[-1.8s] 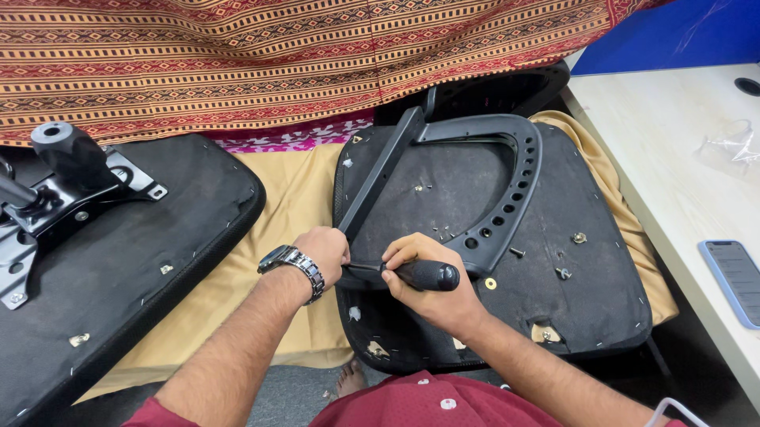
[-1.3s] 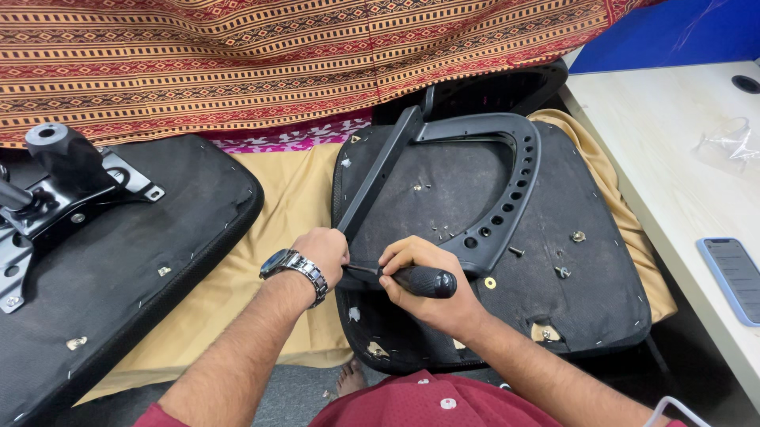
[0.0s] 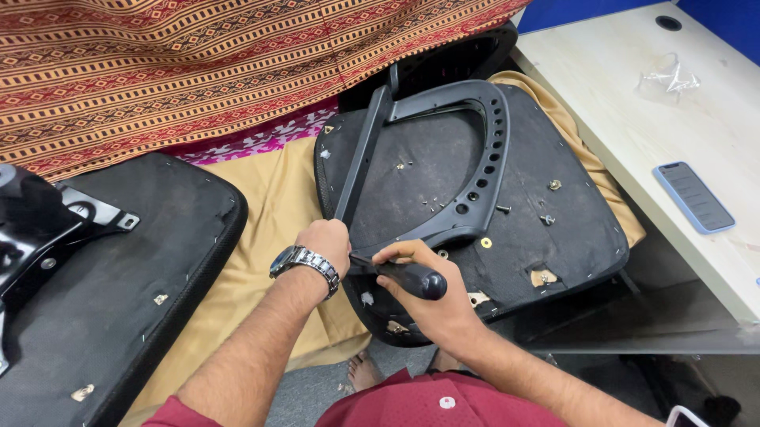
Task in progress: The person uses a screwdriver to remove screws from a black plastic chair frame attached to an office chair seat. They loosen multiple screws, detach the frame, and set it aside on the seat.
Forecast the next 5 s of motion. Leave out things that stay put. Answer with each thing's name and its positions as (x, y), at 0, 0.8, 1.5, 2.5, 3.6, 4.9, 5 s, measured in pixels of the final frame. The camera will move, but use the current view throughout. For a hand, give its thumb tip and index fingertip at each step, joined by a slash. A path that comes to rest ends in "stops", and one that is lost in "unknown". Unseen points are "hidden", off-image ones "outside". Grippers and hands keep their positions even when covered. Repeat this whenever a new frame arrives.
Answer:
black-handled screwdriver: (410, 276) (424, 265) (421, 273) (420, 254) (423, 239) stops
right hand: (380, 285)/(383, 261) (391, 272)/(396, 251) (394, 282)/(399, 265) (389, 268)/(400, 248) (401, 252)/(414, 227) stops

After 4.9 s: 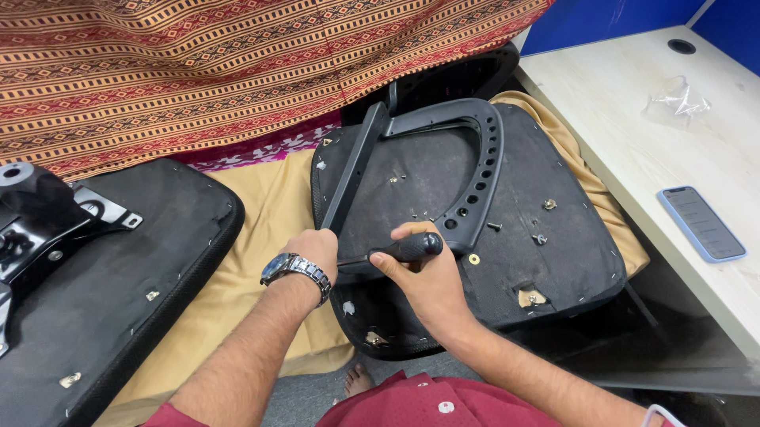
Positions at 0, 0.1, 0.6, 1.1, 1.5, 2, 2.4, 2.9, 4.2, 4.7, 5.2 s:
black-handled screwdriver: (404, 249) (404, 247) (408, 243) (407, 248) (404, 243) (408, 236) stops
right hand: (375, 259)/(393, 238) (378, 260)/(397, 236) (388, 258)/(403, 225) (381, 261)/(401, 236) (385, 258)/(400, 233) (389, 250)/(409, 218) (382, 248)/(400, 220) (389, 244)/(409, 206) (392, 246)/(405, 205) (379, 249)/(399, 208) (385, 246)/(400, 221)

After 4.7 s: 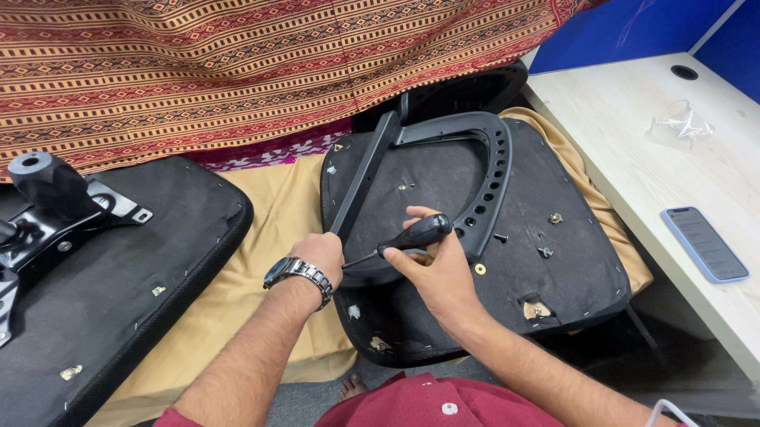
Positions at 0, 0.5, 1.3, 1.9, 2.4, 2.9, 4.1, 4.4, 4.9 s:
black-handled screwdriver: (414, 235) (415, 236) (416, 233) (415, 232) (420, 232) (417, 231) (421, 244) (432, 240) (432, 243)
right hand: (389, 253)/(409, 213) (393, 250)/(409, 226) (398, 249)/(415, 211) (394, 244)/(414, 210) (401, 245)/(421, 209) (393, 249)/(412, 213) (394, 253)/(403, 236) (408, 245)/(419, 230) (410, 250)/(417, 235)

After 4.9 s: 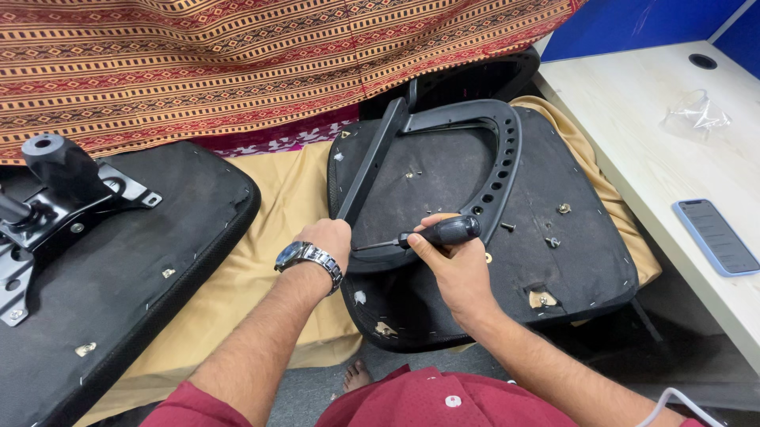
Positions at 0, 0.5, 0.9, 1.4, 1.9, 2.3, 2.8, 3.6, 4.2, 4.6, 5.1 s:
black-handled screwdriver: (437, 234) (435, 241) (418, 263) (423, 251) (408, 285) (409, 284) (411, 284) (408, 278) (412, 278) (415, 269) (435, 253)
left hand: (336, 243)/(338, 244) (341, 243)/(343, 244) (340, 243)/(343, 246) (339, 246)/(343, 247) (341, 245)/(345, 247) (341, 247)/(345, 248) (343, 247)/(346, 250) (345, 246)/(346, 248) (346, 243)/(348, 247) (344, 246)/(348, 248) (350, 248)/(351, 250)
right hand: (414, 240)/(422, 225) (409, 249)/(417, 232) (392, 274)/(400, 245) (398, 263)/(411, 231) (376, 291)/(387, 264) (379, 288)/(386, 272) (383, 287)/(390, 273) (381, 282)/(391, 262) (377, 282)/(401, 267) (381, 273)/(397, 253) (404, 254)/(416, 237)

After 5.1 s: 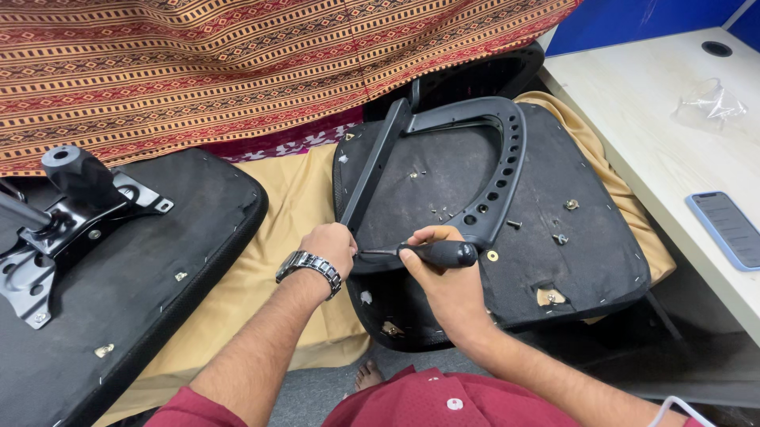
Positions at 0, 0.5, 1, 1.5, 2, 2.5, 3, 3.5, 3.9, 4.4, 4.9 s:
black-handled screwdriver: (435, 253) (443, 248) (447, 245) (471, 239) (494, 234) (499, 232) (484, 215) (463, 219) (472, 217) (495, 221) (495, 230)
left hand: (353, 250)/(353, 252) (352, 247)/(347, 241) (357, 249)/(353, 249) (400, 233)/(397, 231) (424, 220)/(420, 223) (425, 211)/(424, 211) (389, 244)/(393, 240) (391, 246)/(397, 241) (401, 252)/(402, 234) (411, 237)/(411, 230) (428, 222)/(428, 216)
right hand: (403, 254)/(415, 238) (412, 250)/(424, 231) (416, 246)/(430, 228) (442, 235)/(453, 226) (467, 228)/(478, 220) (470, 227)/(484, 217) (459, 222)/(482, 197) (437, 230)/(458, 198) (448, 225)/(468, 198) (472, 225)/(494, 204) (466, 230)/(484, 217)

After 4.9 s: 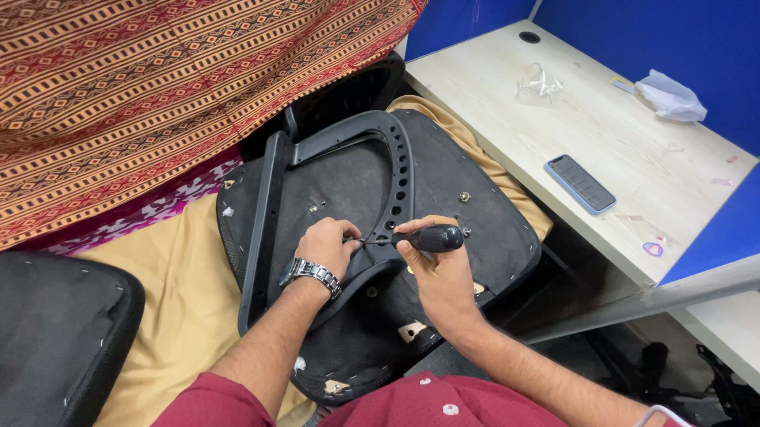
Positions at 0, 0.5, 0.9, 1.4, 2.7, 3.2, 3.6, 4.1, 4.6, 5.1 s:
black-handled screwdriver: (426, 238) (419, 238) (416, 237) (400, 246) (337, 228) (325, 235) (326, 222) (312, 228) (312, 226) (316, 230)
left hand: (357, 243)/(355, 237) (354, 242)/(356, 233) (330, 249)/(337, 240) (329, 276)/(331, 267) (345, 279)/(340, 271) (347, 275)/(337, 263) (346, 281)/(334, 268) (338, 275)/(333, 267) (345, 273)/(334, 262) (351, 280)/(338, 266)
right hand: (400, 245)/(413, 228) (395, 243)/(406, 227) (389, 246)/(398, 229) (376, 259)/(384, 231) (329, 256)/(337, 235) (316, 266)/(322, 245) (318, 256)/(319, 235) (318, 258)/(317, 239) (323, 261)/(323, 235) (325, 264)/(326, 241)

